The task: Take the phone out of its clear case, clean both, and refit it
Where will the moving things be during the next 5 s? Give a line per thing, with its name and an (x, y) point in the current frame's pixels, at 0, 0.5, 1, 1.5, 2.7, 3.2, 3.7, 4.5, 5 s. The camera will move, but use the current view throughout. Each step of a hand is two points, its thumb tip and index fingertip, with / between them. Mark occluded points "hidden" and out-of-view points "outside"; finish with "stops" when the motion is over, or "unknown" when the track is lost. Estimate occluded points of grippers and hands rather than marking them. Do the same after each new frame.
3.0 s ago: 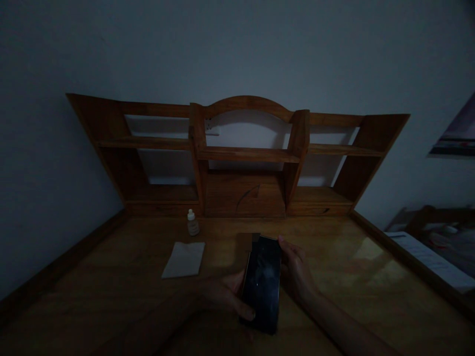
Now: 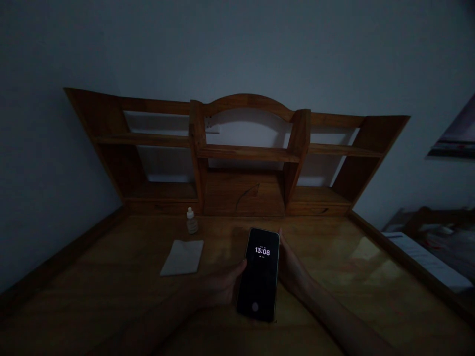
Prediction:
black smartphone: (259, 274) (258, 270) (247, 249) (250, 257) (253, 260) (252, 260) (252, 260) (249, 255) (251, 253)
clear phone case: (259, 275) (258, 271) (247, 250) (250, 258) (253, 261) (252, 261) (251, 262) (245, 262) (245, 262)
right hand: (279, 230)/(260, 236) (280, 231)/(268, 245) (257, 256)/(251, 254) (260, 252)/(254, 249) (260, 254)/(256, 253) (262, 250)/(256, 253) (262, 248)/(260, 249) (253, 279)/(256, 241) (252, 279)/(257, 243)

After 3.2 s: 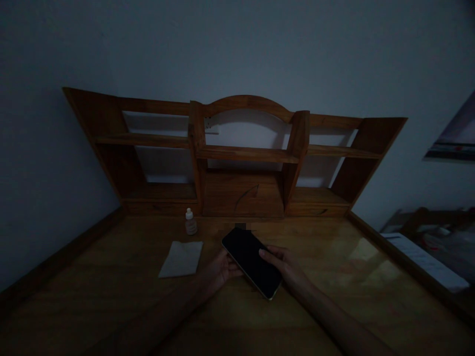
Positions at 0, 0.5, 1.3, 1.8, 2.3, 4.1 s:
black smartphone: (252, 261) (251, 262) (249, 256) (250, 254) (262, 247) (276, 252)
clear phone case: (252, 262) (251, 264) (245, 263) (244, 263) (247, 267) (241, 270)
left hand: (234, 244)/(242, 248) (242, 256)/(245, 251) (247, 269)/(247, 264) (247, 272)/(248, 265) (247, 261)/(248, 245) (232, 254)/(230, 235)
right hand: (261, 251)/(255, 254) (262, 249)/(260, 250) (253, 280)/(255, 242) (251, 281)/(257, 244) (257, 261)/(263, 242) (270, 259)/(283, 237)

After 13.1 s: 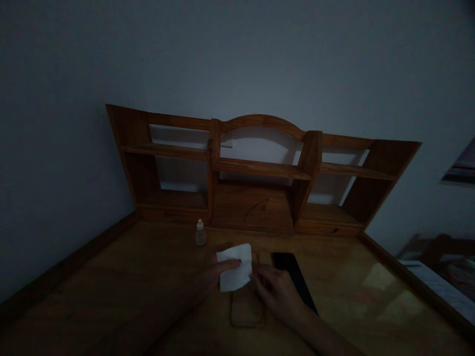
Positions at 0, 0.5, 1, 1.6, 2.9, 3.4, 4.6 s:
white tissue: (235, 267) (235, 270) (233, 270) (232, 270) (240, 278) (241, 278) (242, 291)
right hand: (255, 278)/(250, 279) (255, 283)/(249, 285) (254, 283)/(250, 285) (255, 283)/(252, 287) (264, 268)/(262, 272) (255, 273)/(253, 267) (253, 276)/(250, 269)

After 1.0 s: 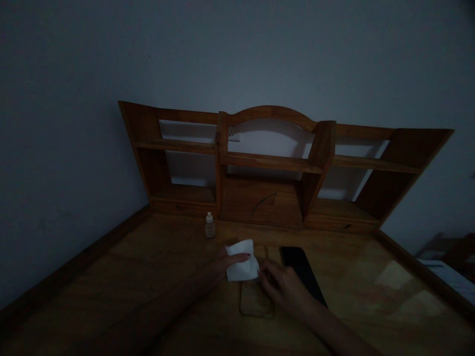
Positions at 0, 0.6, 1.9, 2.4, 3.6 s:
white tissue: (242, 261) (241, 261) (249, 270) (250, 270) (251, 282)
right hand: (263, 275)/(259, 277) (264, 274)/(261, 278) (272, 260)/(271, 265) (264, 265)/(262, 259) (262, 268)/(259, 262)

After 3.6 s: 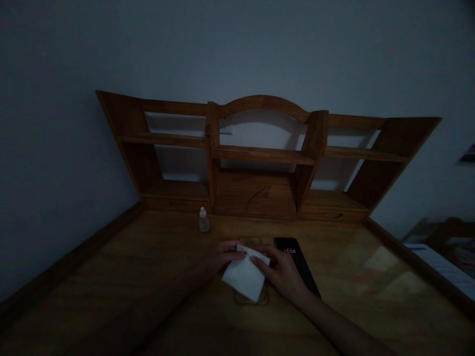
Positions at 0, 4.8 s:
white tissue: (246, 273) (247, 258)
left hand: (245, 254)/(244, 252) (247, 248)/(256, 246)
right hand: (255, 259)/(253, 253) (249, 280)/(243, 260)

